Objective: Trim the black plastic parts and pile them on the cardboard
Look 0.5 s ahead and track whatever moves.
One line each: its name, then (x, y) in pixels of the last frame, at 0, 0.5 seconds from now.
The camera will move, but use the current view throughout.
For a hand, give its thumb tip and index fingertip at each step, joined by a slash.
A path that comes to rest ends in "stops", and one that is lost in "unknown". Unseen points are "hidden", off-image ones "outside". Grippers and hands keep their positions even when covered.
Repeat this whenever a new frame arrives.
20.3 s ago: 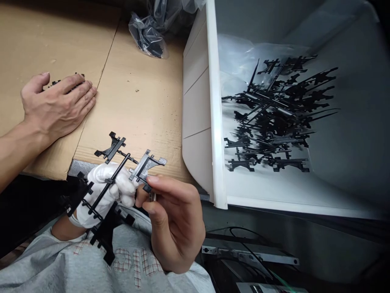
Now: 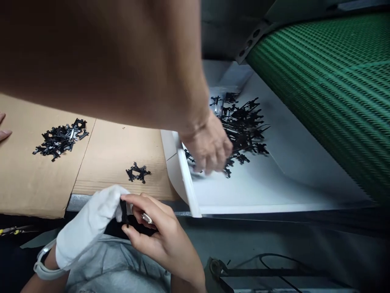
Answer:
small metal trimming blade: (147, 218) (134, 223)
left hand: (126, 185)/(122, 202) (131, 196)/(125, 206)

